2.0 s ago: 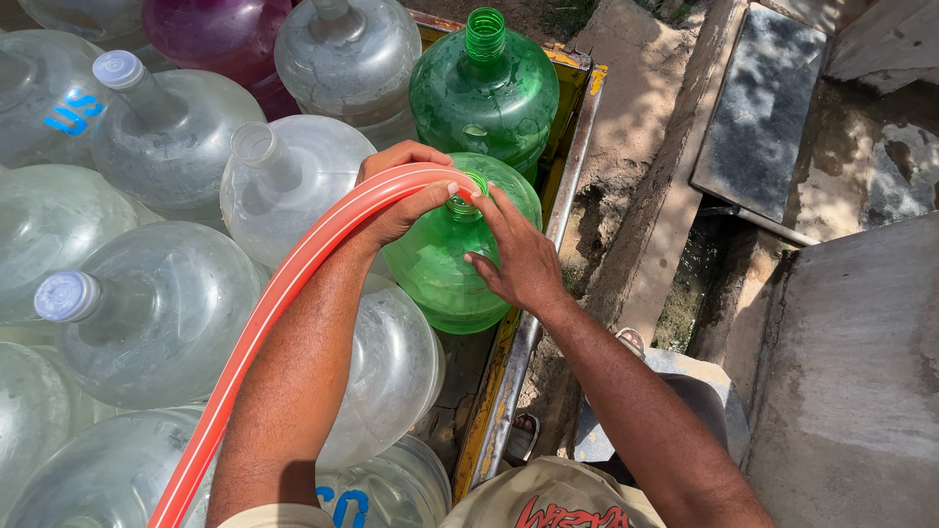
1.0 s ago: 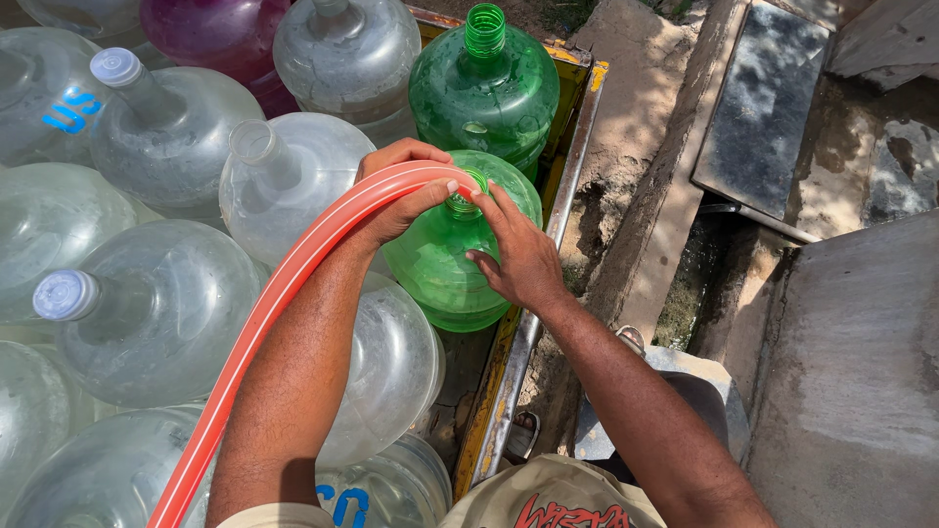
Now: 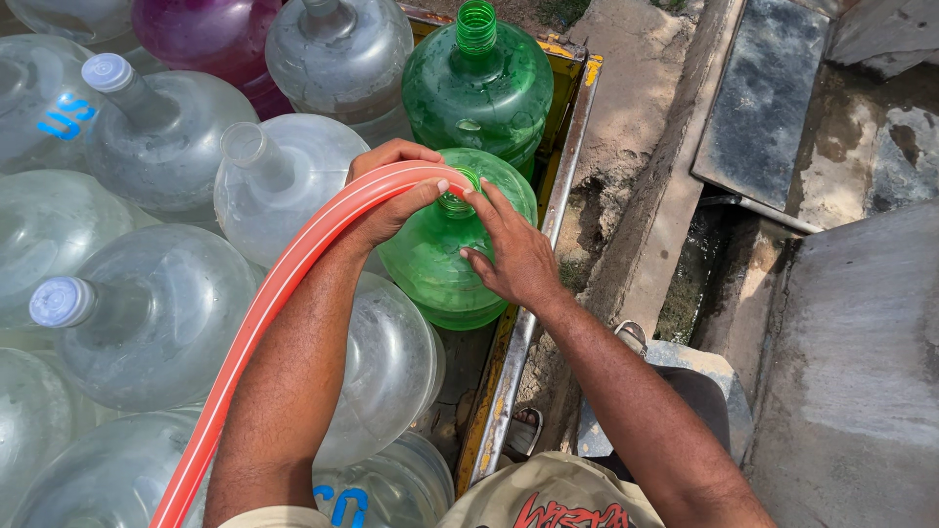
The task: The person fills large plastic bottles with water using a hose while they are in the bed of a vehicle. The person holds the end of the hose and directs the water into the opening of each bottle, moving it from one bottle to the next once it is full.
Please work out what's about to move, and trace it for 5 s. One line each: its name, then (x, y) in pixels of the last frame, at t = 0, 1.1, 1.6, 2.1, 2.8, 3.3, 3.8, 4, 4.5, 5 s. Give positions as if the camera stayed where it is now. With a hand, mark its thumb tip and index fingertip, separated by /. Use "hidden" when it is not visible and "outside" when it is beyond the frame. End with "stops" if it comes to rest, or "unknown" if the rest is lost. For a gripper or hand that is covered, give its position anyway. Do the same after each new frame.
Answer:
orange hose with white stripes: (283, 277) (265, 294) (264, 293) (264, 290) (262, 281) (261, 279) (261, 285) (257, 291) (254, 297) (259, 290)
right hand: (464, 257)/(470, 188) (467, 286)/(472, 235) (469, 290)/(474, 238) (480, 309)/(478, 247) (511, 319)/(497, 259) (502, 301)/(511, 237) (499, 275)/(503, 217) (480, 302)/(476, 238) (507, 251)/(516, 187) (470, 318)/(474, 240)

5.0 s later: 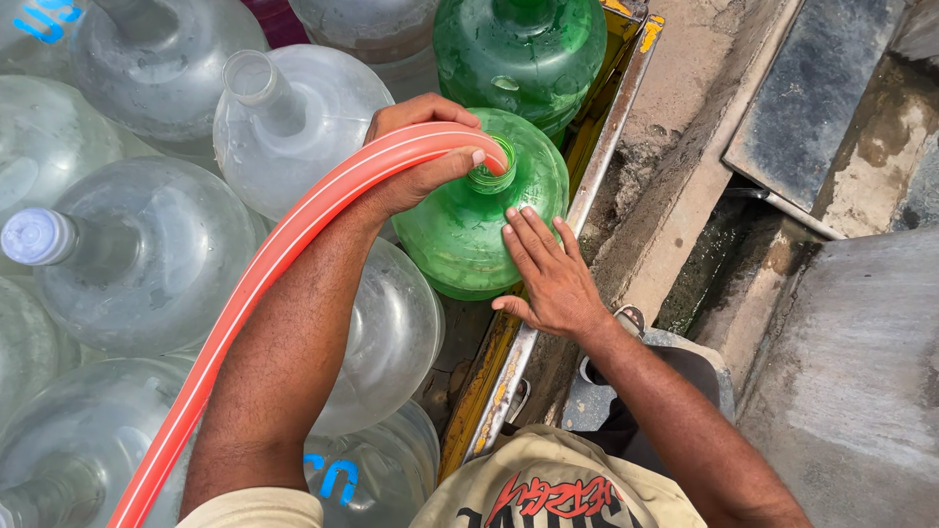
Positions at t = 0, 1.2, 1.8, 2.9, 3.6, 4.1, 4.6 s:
orange hose with white stripes: (276, 252) (289, 236) (286, 242) stops
right hand: (491, 305)/(507, 222) (490, 321)/(503, 255) (525, 296)/(552, 225) (496, 329)/(508, 257) (591, 300)/(573, 303) (593, 302)/(576, 307) (588, 334)/(556, 332)

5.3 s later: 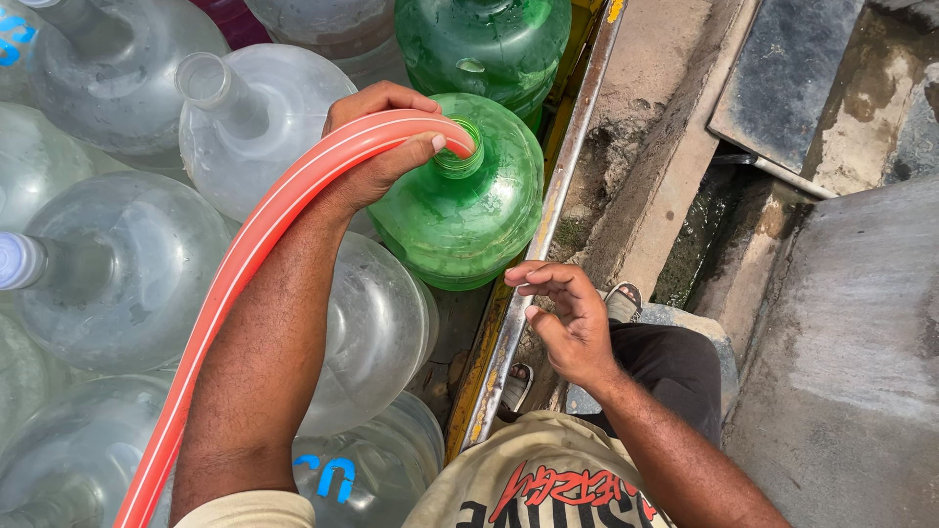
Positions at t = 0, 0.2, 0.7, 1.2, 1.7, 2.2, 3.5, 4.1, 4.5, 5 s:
orange hose with white stripes: (252, 241) (251, 243) (248, 243) (247, 246) (248, 246) (247, 247) (250, 250) (181, 267) (8, 254) (126, 311)
left hand: (438, 141)/(432, 111) (441, 142)/(433, 111) (438, 140)/(433, 110) (438, 141)/(433, 112) (445, 144)/(434, 113) (450, 151)/(436, 113) (450, 146)/(435, 115) (384, 107)/(375, 72) (155, 49)/(134, 27) (257, 86)/(227, 74)
right hand: (529, 309)/(531, 279) (509, 319)/(528, 272) (497, 308)/(557, 218) (514, 285)/(525, 222) (510, 288)/(522, 225) (500, 293)/(517, 227) (483, 291)/(493, 204) (488, 284)/(495, 202) (494, 288)/(500, 202) (493, 281)/(506, 199)

